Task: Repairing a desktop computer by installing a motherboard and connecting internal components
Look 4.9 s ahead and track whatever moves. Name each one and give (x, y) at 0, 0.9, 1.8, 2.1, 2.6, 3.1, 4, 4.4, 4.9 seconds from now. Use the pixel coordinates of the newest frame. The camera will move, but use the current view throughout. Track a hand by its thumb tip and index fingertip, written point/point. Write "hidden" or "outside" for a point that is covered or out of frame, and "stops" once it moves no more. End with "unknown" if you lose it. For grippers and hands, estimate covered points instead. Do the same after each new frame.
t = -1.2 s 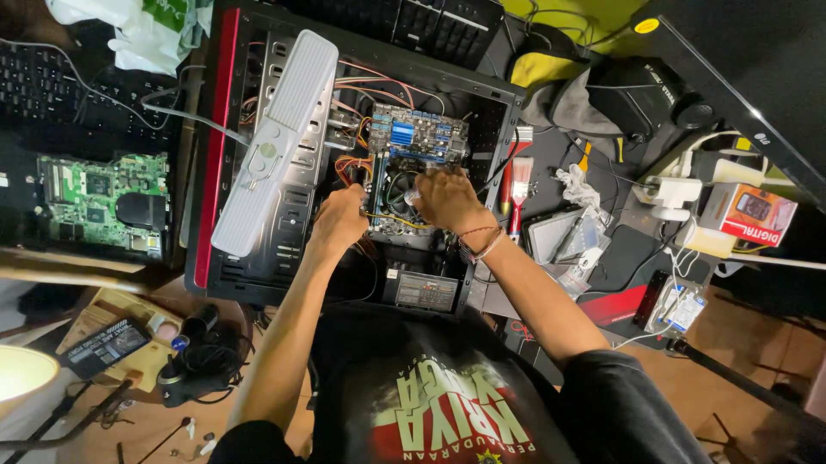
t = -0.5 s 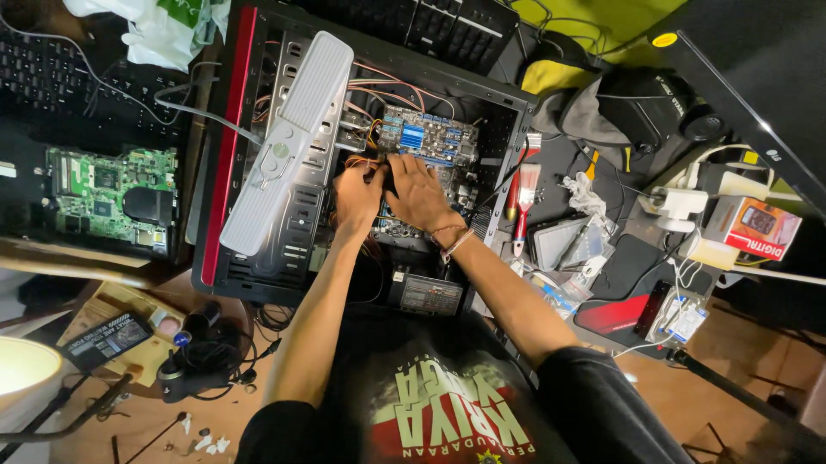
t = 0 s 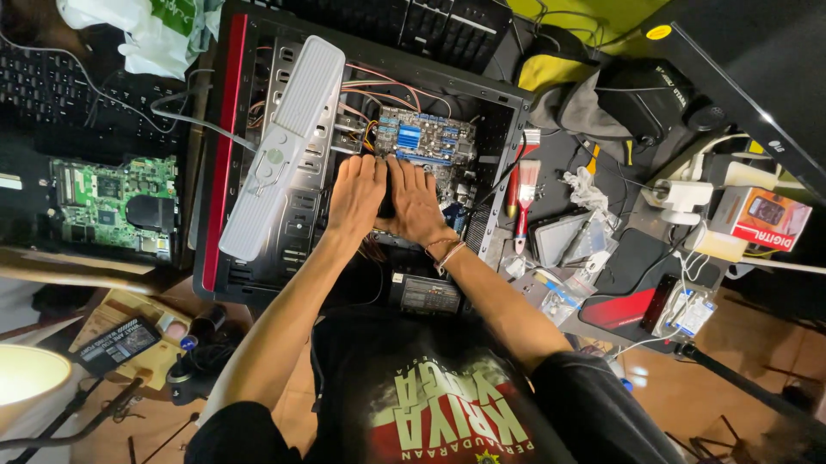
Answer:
left hand: (366, 191)/(377, 166) (390, 165)/(375, 168) (381, 174)/(369, 182) (379, 179)/(369, 186) (377, 181)/(367, 194) (383, 179)/(374, 194) (379, 173)/(367, 179) (371, 213)/(361, 204) (377, 214)/(372, 200)
right hand: (380, 226)/(388, 158) (387, 229)/(395, 170) (379, 235)/(390, 166) (382, 234)/(390, 168) (382, 235)/(390, 166) (394, 190)/(390, 163) (384, 207)/(387, 167) (374, 216)/(384, 162) (373, 186)/(376, 176)

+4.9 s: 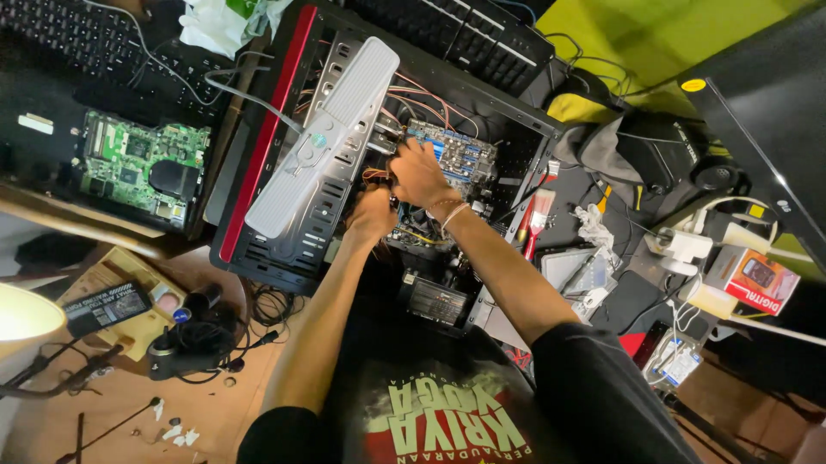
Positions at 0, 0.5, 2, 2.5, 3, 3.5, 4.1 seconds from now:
left hand: (391, 215)/(388, 202) (396, 213)/(390, 205) (386, 189)/(385, 190) (399, 186)/(395, 186) (399, 192)/(394, 190) (398, 189)/(395, 185) (392, 192)/(396, 190)

